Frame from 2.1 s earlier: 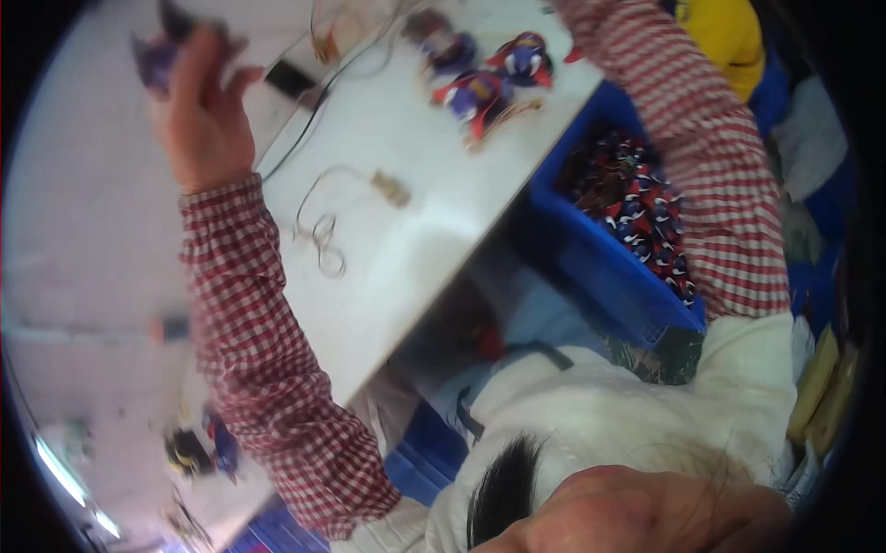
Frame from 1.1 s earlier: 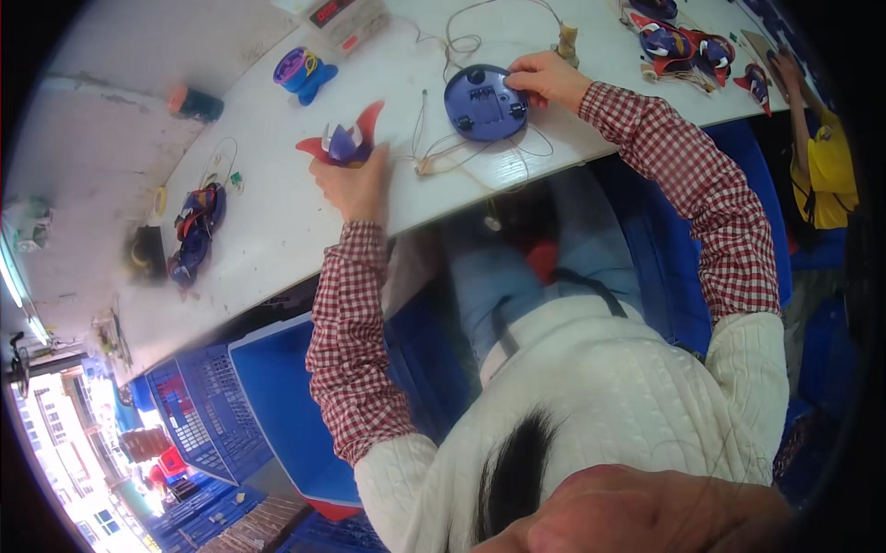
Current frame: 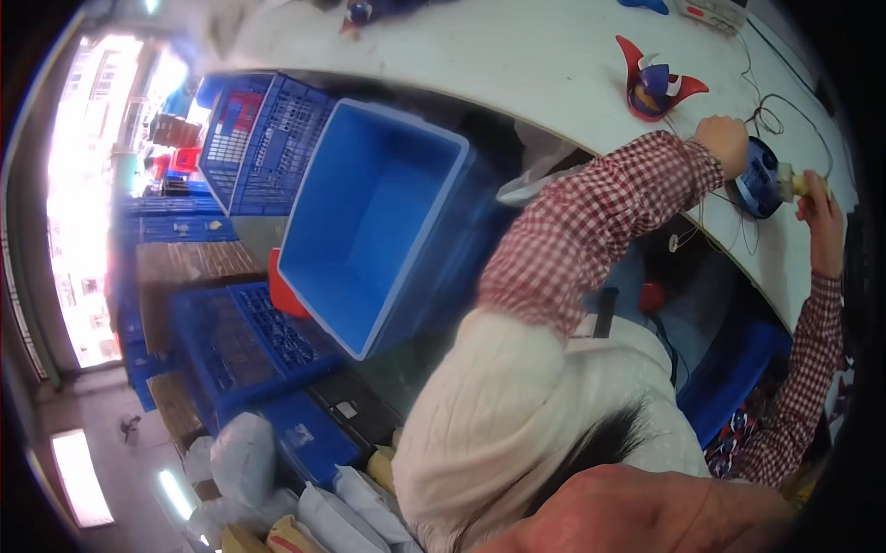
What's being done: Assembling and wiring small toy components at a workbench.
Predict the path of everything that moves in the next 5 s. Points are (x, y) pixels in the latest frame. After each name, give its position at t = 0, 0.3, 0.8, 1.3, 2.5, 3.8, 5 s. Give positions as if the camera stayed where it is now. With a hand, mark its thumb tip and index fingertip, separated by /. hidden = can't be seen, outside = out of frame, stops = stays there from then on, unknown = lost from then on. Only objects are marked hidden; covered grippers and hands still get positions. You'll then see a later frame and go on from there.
round purple toy base: (756, 177) (731, 159) (730, 157) (727, 164) (721, 163) (721, 163) (724, 153)
wooden test plug with cable: (790, 182) (766, 143) (751, 153) (743, 152) (725, 158) (725, 158) (740, 144)
main circuit board with wires: (707, 162) (707, 162) (707, 162) (707, 162) (707, 162) (685, 150) hidden
small round buzzer on yellow wires: (674, 242) (674, 242) (674, 242) (674, 242) (663, 240) (688, 256) (678, 247)
left hand: (729, 145)/(723, 140) (706, 142)/(701, 134) (709, 144)/(709, 128) (708, 143)/(711, 125) (653, 230)/(663, 235) (649, 143)/(661, 140) (686, 163)/(689, 158)
right hand: (810, 179)/(801, 169) (758, 149)/(760, 140) (741, 156)/(748, 142) (731, 151)/(739, 135) (666, 252)/(666, 240) (671, 251)/(667, 251) (736, 145)/(748, 140)

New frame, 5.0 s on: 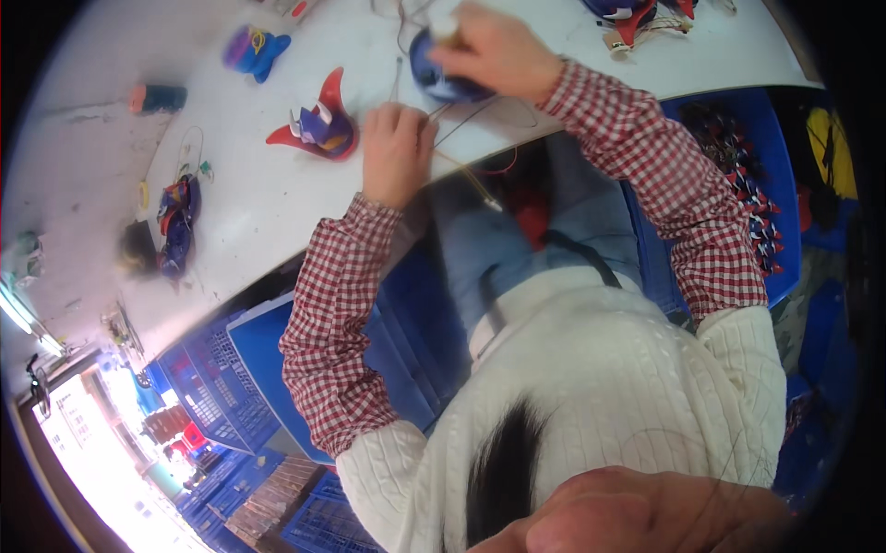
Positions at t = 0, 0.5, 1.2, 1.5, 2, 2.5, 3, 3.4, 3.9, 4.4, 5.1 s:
round purple toy base: (448, 66) (512, 29) (521, 40) stops
wooden test plug with cable: (448, 41) (514, 10) hidden hidden hidden (517, 28) stops
small tan switch board: hidden (495, 95) (494, 136) (493, 157) (490, 183) (486, 207) (484, 207) (482, 207) (480, 215) (484, 204) (474, 215)
small round buzzer on yellow wires: (493, 205) (493, 205) (490, 187) (474, 222) (464, 213) (446, 187) (446, 187) (446, 187) (454, 209) (471, 191) (461, 234)
left hand: (428, 125)/(426, 117) (425, 131)/(423, 126) (492, 198)/(480, 175) (471, 223)/(468, 205) (465, 221)/(461, 203) (410, 218)/(390, 203) (375, 169)/(372, 168) (380, 169)/(373, 168) (466, 218)/(437, 197) (477, 197)/(471, 182) (455, 223)/(463, 218)
right hand: (439, 55)/(447, 31) (516, 28)/(527, 14) (481, 99)/(469, 94) (494, 168)/(486, 166) (480, 212)/(473, 204) (488, 201)/(471, 194) (487, 202)/(469, 194) (484, 204)/(467, 196) (486, 206)/(477, 200) (489, 197)/(479, 192) (486, 207)/(476, 205)

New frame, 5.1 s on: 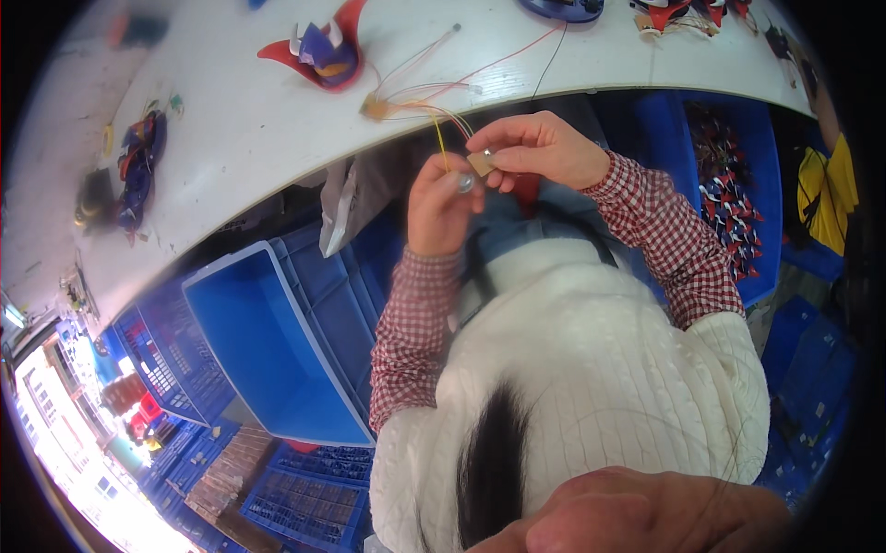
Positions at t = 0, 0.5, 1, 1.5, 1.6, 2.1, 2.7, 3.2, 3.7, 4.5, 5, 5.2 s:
round purple toy base: (562, 7) (562, 7) (562, 7) (562, 7) (562, 7) (562, 7) (562, 7) (562, 7) outside (522, 2) stops
wooden test plug with cable: outside outside outside outside outside outside outside outside outside (547, 23) (545, 11) outside
small tan switch board: (482, 163) (476, 153) (477, 159) (494, 139) (491, 140) (487, 139) (489, 139) (483, 145) (500, 145) stops
small round buzzer on yellow wires: (465, 182) hidden hidden hidden hidden (453, 149) stops
left hand: (455, 172)/(465, 167) (474, 162)/(475, 168) (476, 164)/(479, 171) (380, 137)/(366, 120) (373, 122)/(363, 109) (371, 106)/(367, 110) (391, 158)/(372, 146) (452, 168)/(430, 146) (528, 37)/outside (540, 47)/outside (543, 47)/outside (545, 46)/outside
right hand: (495, 157)/(484, 153) (499, 155)/(490, 149) (494, 155)/(482, 152) (502, 130)/(490, 131) (499, 131)/(486, 131) (495, 129)/(480, 128) (495, 129)/(483, 129) (492, 141)/(482, 132) outside (533, 29)/(525, 6) (535, 22)/(526, 0) (529, 13)/outside

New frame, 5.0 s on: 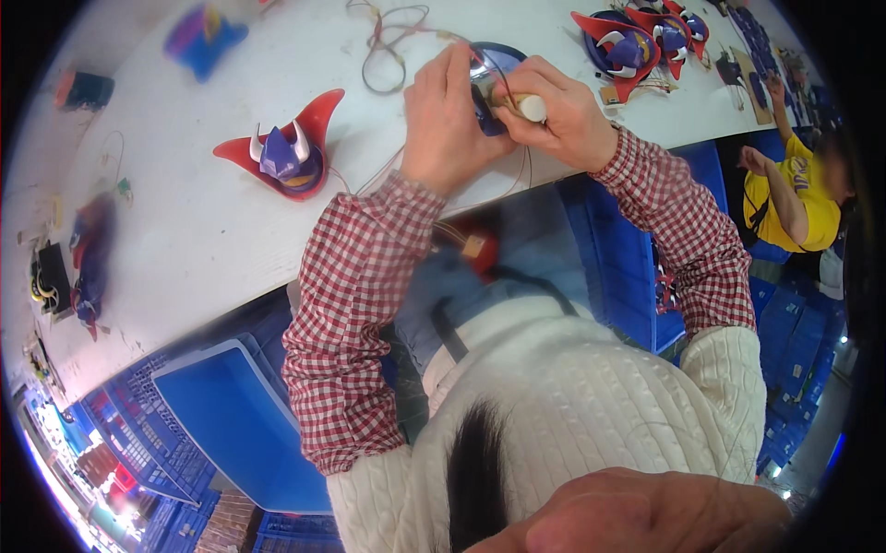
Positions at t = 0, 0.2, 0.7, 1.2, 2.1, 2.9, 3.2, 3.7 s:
round purple toy base: (493, 83) (495, 88) (502, 94) (505, 118) stops
wooden test plug with cable: (521, 104) (508, 81) (510, 67) (511, 112) stops
small tan switch board: (472, 246) (472, 246) (472, 246) (460, 230) (461, 259) (471, 266) (464, 263) (454, 251)
left hand: (508, 129)/(470, 47) (510, 129)/(475, 47) (521, 142)/(471, 46) (469, 252)/(467, 239) (460, 276)/(468, 271) (382, 278)/(374, 261) (335, 238)/(323, 227) (332, 223)/(322, 225)
right hand: (506, 110)/(500, 88) (499, 99)/(494, 80) (485, 96)/(492, 76) (487, 236)/(474, 222) (475, 252)/(460, 253) (479, 261)/(468, 263) (474, 258)/(462, 259) (468, 239)/(457, 237)

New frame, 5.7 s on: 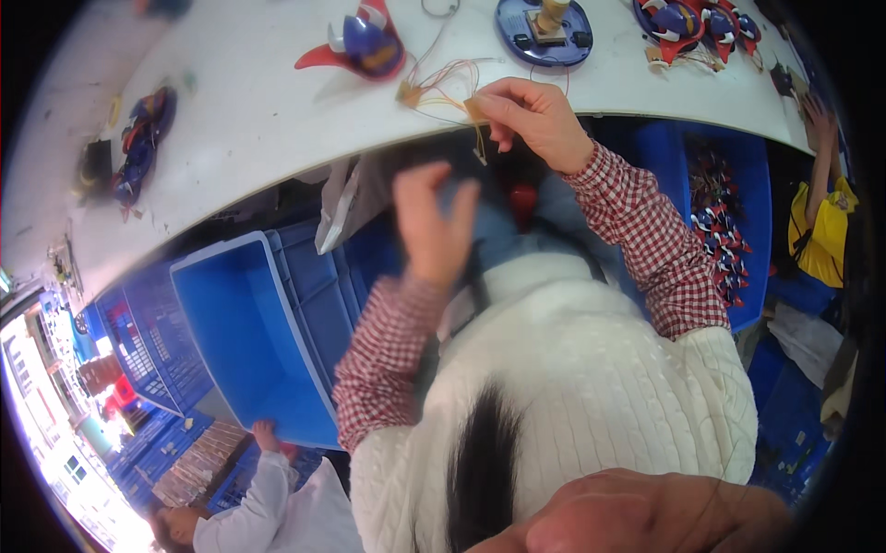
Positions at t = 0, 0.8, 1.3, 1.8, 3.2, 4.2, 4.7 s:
main circuit board with wires: (410, 94) (410, 94) (410, 94) (410, 94) (410, 94) (403, 107) (376, 100)
small tan switch board: (475, 108) (494, 159) (494, 163) (495, 166) (524, 140) (501, 137) (489, 137)
small round buzzer on yellow wires: (480, 156) hidden hidden hidden (497, 178) (519, 151) (500, 165)
left hand: (471, 183)/(438, 155) (475, 155)/(488, 158) (486, 160)/(492, 167) (482, 163)/(486, 169) (425, 173)/(480, 146) (391, 105)/(383, 110) (366, 102)/(357, 104)
right hand: (481, 103)/(472, 105) (506, 150)/(491, 138) (515, 173)/(503, 162) (519, 175)/(510, 159) (507, 196)/(495, 164) (514, 153)/(497, 148) (503, 171)/(494, 145)

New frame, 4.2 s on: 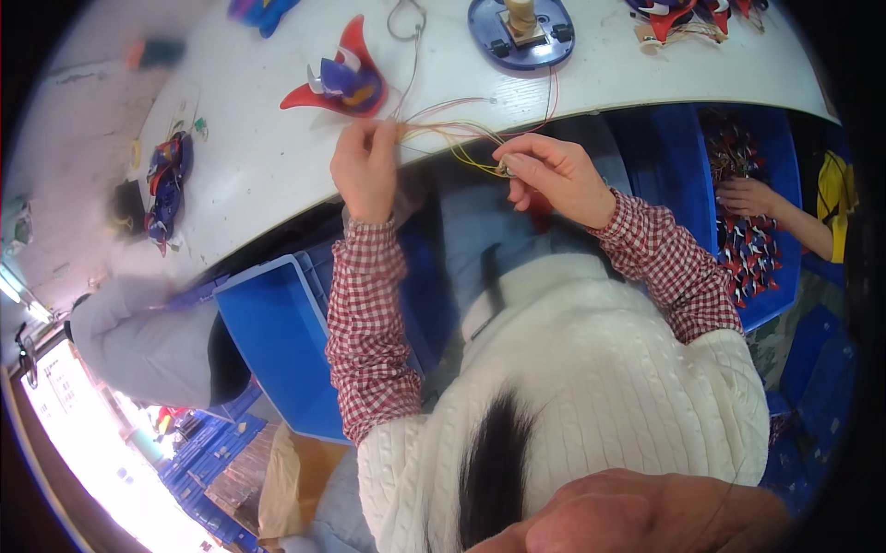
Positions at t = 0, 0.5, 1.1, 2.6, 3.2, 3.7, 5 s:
round purple toy base: (521, 30) (521, 30) outside (535, 27) (541, 22) (539, 37) (541, 17)
wooden test plug with cable: (522, 18) (522, 18) outside hidden hidden hidden outside
main circuit board with wires: (397, 131) (371, 128) hidden (395, 136) stops
small tan switch board: (498, 148) (486, 148) (508, 168) hidden hidden hidden hidden
small round buzzer on yellow wires: (505, 169) (480, 186) hidden hidden hidden hidden hidden
left hand: (391, 126)/(385, 131) (366, 126)/(360, 128) (459, 96)/(435, 74) (552, 91)/(549, 88) (583, 102)/(565, 95) (574, 109)/(557, 99) (538, 110)/(533, 108)
right hand: (513, 162)/(496, 158) (503, 182)/(491, 157) outside (576, 8)/(547, 4) (590, 12)/(536, 5) (593, 32)/(538, 17) outside

